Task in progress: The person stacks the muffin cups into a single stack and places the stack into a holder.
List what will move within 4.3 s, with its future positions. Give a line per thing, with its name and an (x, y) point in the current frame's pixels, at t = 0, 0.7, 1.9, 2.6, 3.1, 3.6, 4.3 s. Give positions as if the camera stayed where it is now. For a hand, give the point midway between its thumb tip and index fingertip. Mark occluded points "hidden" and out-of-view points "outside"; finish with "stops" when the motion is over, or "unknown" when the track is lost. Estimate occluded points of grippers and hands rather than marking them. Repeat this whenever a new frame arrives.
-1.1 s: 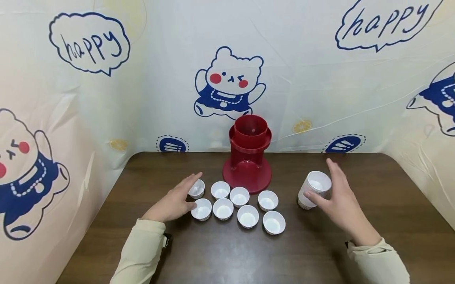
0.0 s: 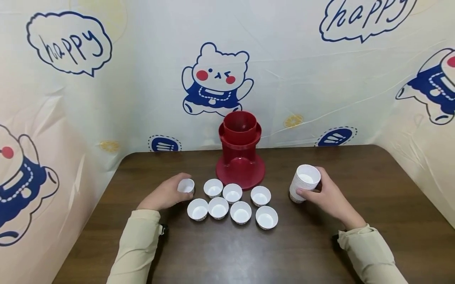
white muffin cup: (186, 188) (221, 168) (312, 168) (306, 173) stops
left hand: (184, 185) (222, 155) (314, 159) (306, 169) (292, 170) (205, 184) (194, 208)

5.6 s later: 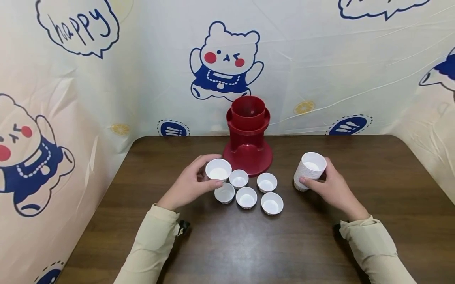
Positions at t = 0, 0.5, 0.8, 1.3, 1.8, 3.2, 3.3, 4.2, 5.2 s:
white muffin cup: (218, 171) (252, 161) (271, 155) (302, 152) (314, 153) (314, 162) stops
white muffin cup: (220, 173) (220, 173) (220, 173) (220, 173) (220, 173) (220, 173) (220, 173) (219, 172) (213, 162)
left hand: (215, 170) (248, 161) (267, 154) (297, 151) (310, 151) (244, 163) (228, 161) (213, 171) (210, 162)

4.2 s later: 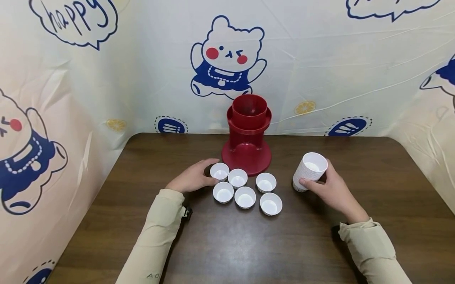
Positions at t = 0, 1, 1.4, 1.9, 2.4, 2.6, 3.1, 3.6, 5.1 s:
white muffin cup: (219, 172) (213, 161) (218, 158) (233, 157) (263, 154) (279, 155) (304, 153) (318, 156) (315, 162)
left hand: (212, 170) (209, 161) (213, 157) (229, 155) (259, 152) (274, 152) (298, 152) (314, 153) (244, 179)

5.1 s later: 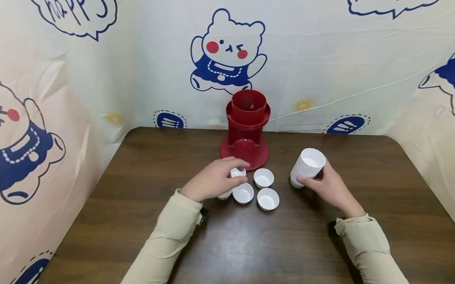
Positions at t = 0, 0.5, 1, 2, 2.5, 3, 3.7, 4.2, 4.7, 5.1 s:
white muffin cup: (224, 195) (224, 195) (221, 187) (217, 171) (224, 164) (250, 158) (298, 147) (310, 148) (316, 154) (312, 158)
left hand: (242, 174) (216, 185) (217, 188) (214, 171) (221, 163) (244, 156) (292, 146) (306, 146) (313, 151) (309, 156)

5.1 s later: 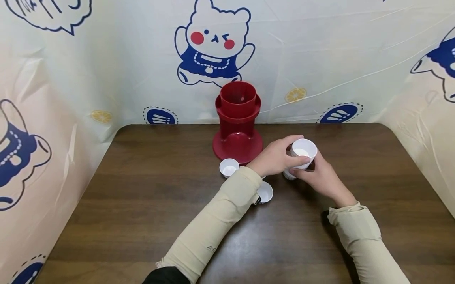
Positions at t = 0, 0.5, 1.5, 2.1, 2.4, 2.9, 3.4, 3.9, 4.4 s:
white muffin cup: (229, 167) (229, 167) (229, 167) (227, 167) (226, 166) (221, 159) (227, 153) (251, 145) (290, 139)
left hand: (301, 148) (280, 160) (219, 165) (224, 166) (223, 167) (218, 159) (224, 153) (247, 144) (286, 137)

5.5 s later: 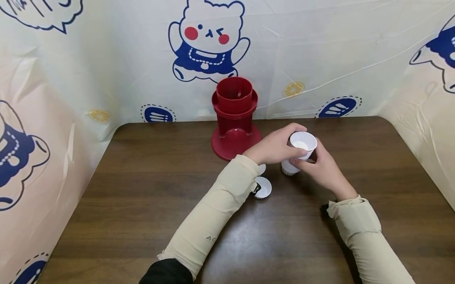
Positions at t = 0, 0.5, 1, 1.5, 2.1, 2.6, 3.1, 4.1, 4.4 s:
white muffin cup: (235, 183) (235, 183) (235, 183) (235, 183) (233, 180) (229, 167) (234, 148) (288, 134) (294, 133)
left hand: (300, 140) (292, 146) (241, 158) (229, 178) (229, 183) (227, 169) (232, 147) (282, 132) (289, 132)

